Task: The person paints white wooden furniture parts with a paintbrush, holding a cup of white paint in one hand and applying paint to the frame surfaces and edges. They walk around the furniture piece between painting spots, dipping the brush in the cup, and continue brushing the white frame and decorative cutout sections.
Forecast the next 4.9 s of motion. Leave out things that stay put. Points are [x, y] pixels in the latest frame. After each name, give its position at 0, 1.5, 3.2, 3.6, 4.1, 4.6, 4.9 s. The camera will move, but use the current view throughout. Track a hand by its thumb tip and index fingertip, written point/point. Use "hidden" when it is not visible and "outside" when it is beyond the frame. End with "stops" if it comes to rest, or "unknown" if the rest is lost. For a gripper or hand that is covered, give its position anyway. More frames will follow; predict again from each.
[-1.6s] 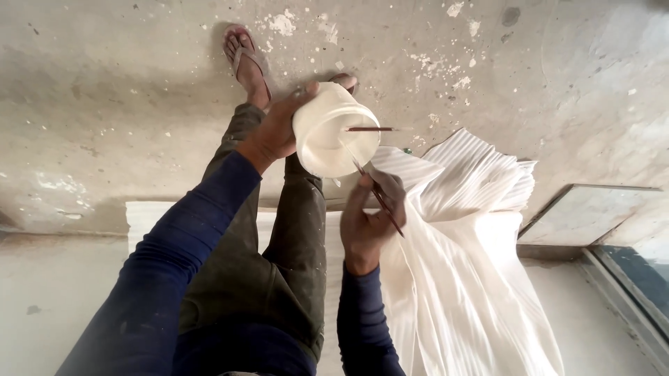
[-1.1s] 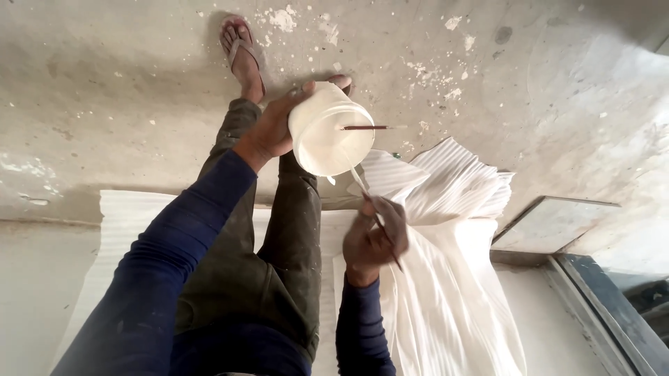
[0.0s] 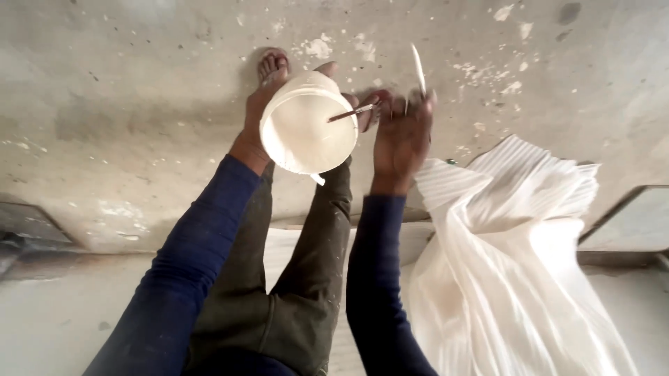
white plastic paint cup: [308, 124] [240, 119] [249, 114] [250, 116] [247, 119] stops
thin red-handled paintbrush: [424, 96] [355, 14] [393, 17] [380, 20] [377, 29] [365, 35] [350, 34]
thin brown-handled paintbrush: [352, 113] [278, 113] [287, 106] [288, 109] [284, 113] stops
left hand: [282, 66]/[335, 69] [209, 66]/[231, 80] [218, 59]/[238, 71] [219, 66]/[235, 76] [216, 72]/[229, 79] [221, 77]/[226, 76] [226, 84]/[224, 76]
right hand: [429, 108]/[426, 94] outside outside outside [363, 8]/[354, 14] [353, 15]/[348, 24] [340, 10]/[335, 27]

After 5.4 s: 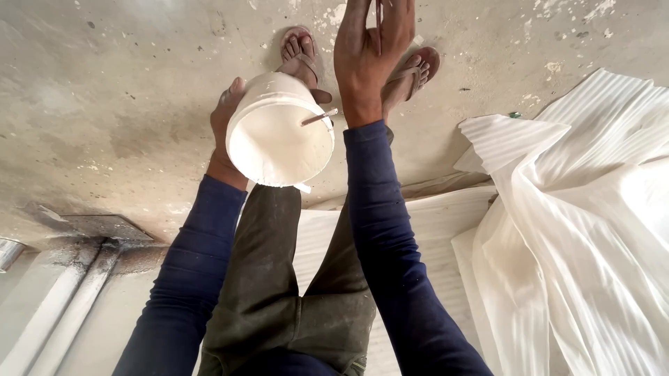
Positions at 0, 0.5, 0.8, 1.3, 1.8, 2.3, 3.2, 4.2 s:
white plastic paint cup: [279, 132] [309, 125] [391, 128] [511, 151] [530, 150] [538, 138] [376, 81] [362, 77]
thin red-handled paintbrush: [378, 15] [474, 128] [492, 240] [561, 241] [597, 237] [580, 203] outside outside
thin brown-handled paintbrush: [319, 117] [352, 109] [437, 113] [557, 150] [572, 150] [580, 130] [412, 55] [400, 53]
left hand: [247, 94]/[252, 88] [271, 66]/[306, 66] [369, 70]/[417, 63] [521, 104]/[538, 94] [540, 103]/[545, 97] [554, 83]/[563, 81] [365, 47]/[361, 35] [353, 51]/[341, 21]
right hand: outside [486, 146]/[471, 122] [497, 240]/[496, 225] [547, 230]/[577, 237] [583, 230]/[606, 232] [585, 207]/[586, 203] outside outside

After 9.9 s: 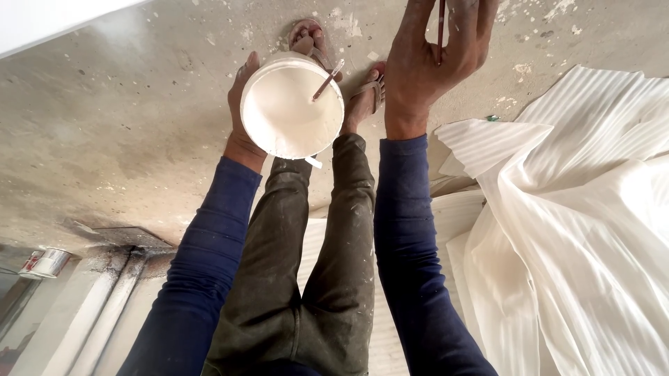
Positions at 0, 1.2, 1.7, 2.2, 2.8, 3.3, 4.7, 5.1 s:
white plastic paint cup: [292, 106] [302, 102] [383, 123] [494, 162] [600, 162] [635, 106] [542, 55] [436, 72]
thin red-handled paintbrush: [441, 15] [447, 79] [482, 247] [565, 274] [668, 258] outside outside outside
thin brown-handled paintbrush: [327, 80] [339, 77] [427, 109] [533, 163] [644, 170] outside [593, 33] [478, 55]
left hand: [280, 83]/[261, 56] [277, 69]/[284, 55] [360, 60]/[397, 57] [511, 102]/[534, 106] [654, 99]/[631, 110] outside/[663, 54] outside [422, 15]/[431, 21]
right hand: outside [441, 93]/[455, 81] [490, 257]/[489, 243] [562, 272]/[568, 269] [651, 241]/outside outside outside outside

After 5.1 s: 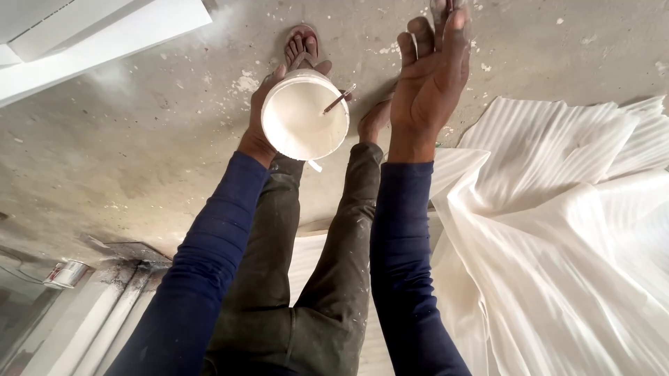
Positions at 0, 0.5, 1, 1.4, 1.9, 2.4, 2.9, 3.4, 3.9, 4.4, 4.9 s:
white plastic paint cup: [304, 115] [293, 110] [296, 108] [301, 105] [306, 104] [310, 103] [319, 99] [320, 100] [312, 102] [301, 99] [295, 96]
thin red-handled paintbrush: [451, 8] [449, 12] [448, 15] [450, 19] [433, 22] [442, 27] [418, 12] [468, 24] [446, 29] [433, 32] [457, 23]
thin brown-handled paintbrush: [338, 100] [328, 96] [331, 95] [338, 93] [343, 91] [348, 90] [357, 87] [358, 87] [350, 90] [340, 87] [331, 84]
left hand: [278, 74]/[294, 76] [264, 59]/[283, 66] [267, 57]/[286, 64] [273, 51]/[301, 56] [280, 47]/[317, 51] [284, 47]/[319, 51] [295, 41]/[344, 47] [295, 43]/[328, 50] [284, 50]/[307, 54] [272, 45]/[304, 51] [269, 33]/[318, 42]
right hand: [459, 29]/outside [445, 7]/outside outside outside [422, 2]/outside [436, 3]/outside outside [458, 1]/[442, 4] [433, 8]/[423, 2] [426, 13]/outside [464, 37]/[461, 12]

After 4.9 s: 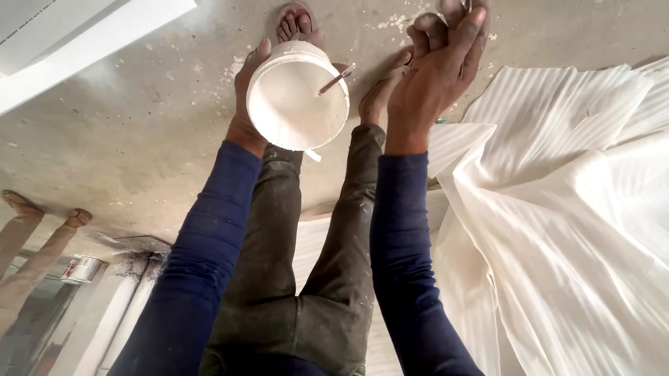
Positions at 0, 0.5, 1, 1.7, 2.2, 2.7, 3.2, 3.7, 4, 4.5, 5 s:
white plastic paint cup: [298, 96] [287, 102] [285, 104] [317, 131] [336, 140] [314, 121] [313, 109] [311, 98] [310, 94] [318, 78] [326, 70]
thin red-handled paintbrush: [469, 6] hidden hidden [436, 178] [427, 86] [324, 188] [312, 145] [341, 139] [360, 130] [381, 122] [452, 1]
thin brown-handled paintbrush: [336, 80] [324, 87] [321, 86] [351, 117] [362, 119] [331, 99] [336, 87] [327, 71] [327, 69] [337, 52] [352, 42]
left hand: [267, 32]/[318, 36] [251, 57]/[265, 61] [245, 59]/[262, 58] [274, 89]/[316, 82] [294, 111]/[310, 108] [265, 106]/[302, 75] [267, 95]/[308, 58] [266, 84]/[300, 54] [263, 79]/[297, 46] [270, 60]/[309, 27] [279, 53]/[323, 24]
right hand: [478, 23]/outside outside outside [402, 199]/[431, 167] [426, 103]/[428, 75] [331, 203]/[334, 182] [311, 148]/[316, 134] [344, 149]/[351, 141] [363, 136]/[372, 134] [392, 126]/[387, 125] [451, 14]/[451, 24]

